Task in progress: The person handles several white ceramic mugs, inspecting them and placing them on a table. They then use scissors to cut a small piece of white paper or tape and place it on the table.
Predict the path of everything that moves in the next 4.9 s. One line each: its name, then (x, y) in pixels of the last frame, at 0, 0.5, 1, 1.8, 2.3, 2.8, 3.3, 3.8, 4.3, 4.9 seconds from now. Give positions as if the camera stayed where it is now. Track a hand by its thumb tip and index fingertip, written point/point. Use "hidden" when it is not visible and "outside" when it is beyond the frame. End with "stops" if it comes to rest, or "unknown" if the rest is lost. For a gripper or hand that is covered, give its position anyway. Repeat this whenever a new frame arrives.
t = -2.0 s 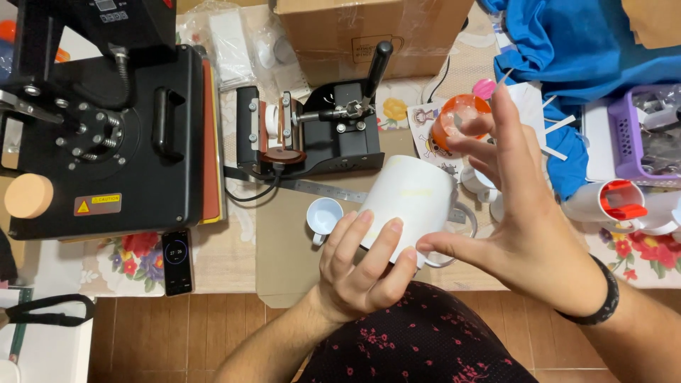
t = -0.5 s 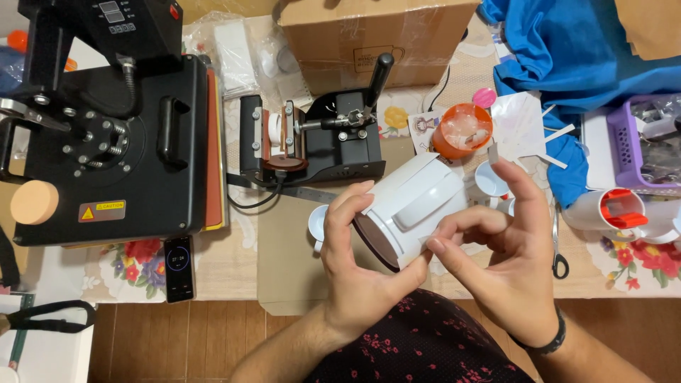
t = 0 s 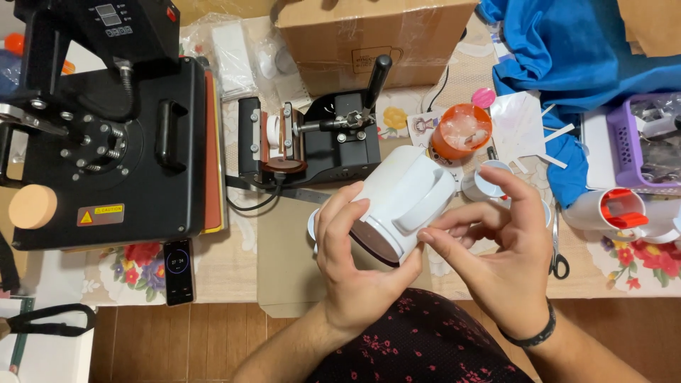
white mug wrapped in transfer paper: (404, 205) (405, 194) (394, 199) (393, 198) (395, 202) (402, 203) (415, 212) (416, 232) (404, 189) (403, 181)
left hand: (418, 239)/(362, 206) (411, 235)/(365, 193) (397, 241)/(389, 229) (403, 225)/(402, 233) (393, 245)/(390, 231) (404, 243)/(363, 174) (415, 257)/(379, 186) (410, 273)/(368, 203) (335, 263)/(318, 242) (320, 258)/(309, 243)
right hand: (425, 236)/(486, 171) (440, 215)/(495, 128) (439, 198)/(439, 198) (427, 198)/(446, 190) (428, 200)/(420, 133) (433, 244)/(429, 193) (422, 235)/(426, 195) (419, 262)/(421, 237) (410, 205)/(413, 209) (410, 197)/(406, 191)

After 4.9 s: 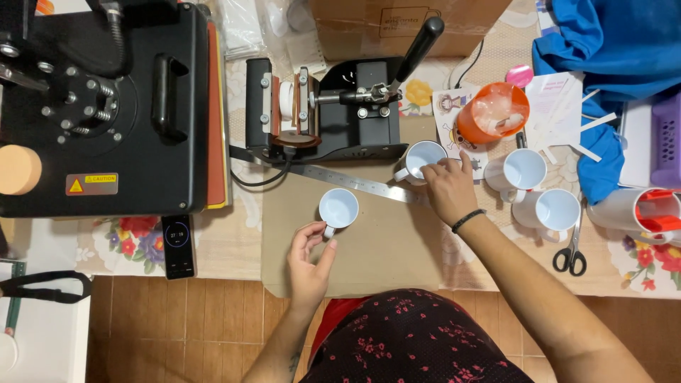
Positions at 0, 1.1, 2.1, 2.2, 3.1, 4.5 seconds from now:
black-handled scissors: (572, 247) (572, 247) (572, 247) (572, 247) (572, 247) (605, 314)
small piece of white tape: hidden (476, 164) (452, 175) (450, 172) (479, 228) (600, 226)
left hand: (335, 242)/(324, 226) (411, 203)/(414, 197) (439, 230)/(440, 213) (434, 233)/(436, 217) (460, 234)/(457, 223) (550, 222)/(542, 222)
right hand: (429, 179)/(425, 173) outside (446, 181)/(450, 170) (441, 181)/(449, 171) (475, 232)/(469, 220) (565, 325)/(574, 288)

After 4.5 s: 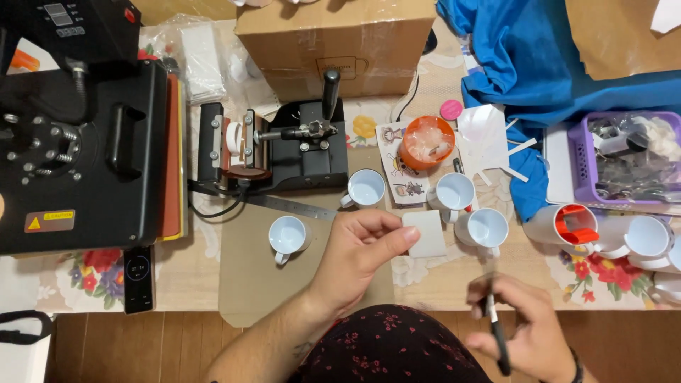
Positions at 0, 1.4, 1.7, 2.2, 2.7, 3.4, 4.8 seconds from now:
black-handled scissors: (494, 319) (433, 285) (436, 285) (447, 288) (439, 261) (441, 262) (485, 272)
small piece of white tape: (424, 233) (402, 226) (406, 229) (425, 234) (424, 225) (414, 214) (450, 200)
left hand: (415, 234)/(410, 235) (398, 228)/(399, 240) (403, 232)/(403, 244) (419, 236)/(419, 246) (410, 221)/(424, 217) (399, 209)/(411, 199) (444, 206)/(438, 192)
right hand: (460, 332)/(472, 297) (409, 300)/(419, 294) (415, 302)/(422, 296) (428, 301)/(436, 302) (436, 274)/(432, 270) (438, 276)/(436, 272) (465, 277)/(472, 271)

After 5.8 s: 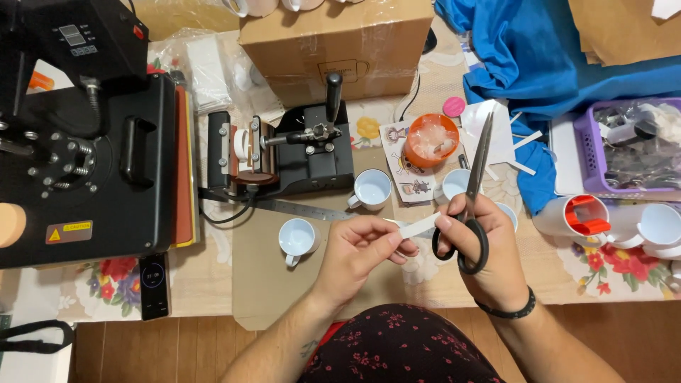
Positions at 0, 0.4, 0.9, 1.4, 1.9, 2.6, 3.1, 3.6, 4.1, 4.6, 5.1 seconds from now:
black-handled scissors: (470, 202) (458, 224) (454, 298) (451, 292) (452, 285) (453, 281) (454, 283) (454, 284) (453, 283) (517, 238) (530, 242)
small piece of white tape: (419, 227) (418, 234) (404, 231) (409, 232) (410, 229) (398, 229) (399, 235) (396, 238) (396, 235) (453, 191) (440, 204)
left hand: (400, 238)/(404, 235) (409, 236)/(408, 232) (398, 238)/(399, 204) (402, 242)/(397, 202) (403, 237)/(397, 199) (401, 244)/(406, 219) (399, 244)/(412, 232) (399, 250)/(410, 232) (397, 245)/(408, 224) (450, 199)/(460, 181) (456, 192)/(464, 183)
right hand: (437, 217)/(451, 213) (423, 243)/(437, 239) (433, 327)/(448, 316) (429, 316)/(439, 310) (430, 309)/(440, 304) (441, 297)/(445, 300) (441, 298)/(448, 305) (442, 300)/(450, 310) (439, 305)/(451, 307) (487, 246)/(497, 240) (506, 257)/(526, 237)

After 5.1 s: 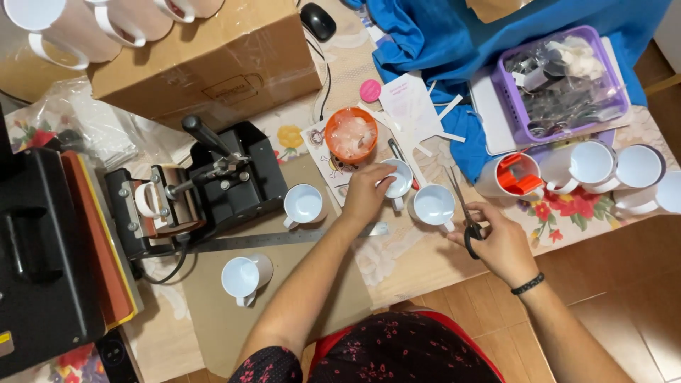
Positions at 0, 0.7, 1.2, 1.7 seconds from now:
black-handled scissors: (467, 218) (454, 195) (395, 232) (395, 232)
small piece of white tape: (367, 207) (338, 249) (299, 285) (276, 299)
left hand: (393, 178)/(398, 169) (339, 255)/(335, 248) (289, 295)/(280, 292) (262, 304)/(269, 298)
right hand: (452, 235)/(468, 209) (465, 205)/(463, 193) (321, 284)/(317, 265) (279, 296)/(289, 295)

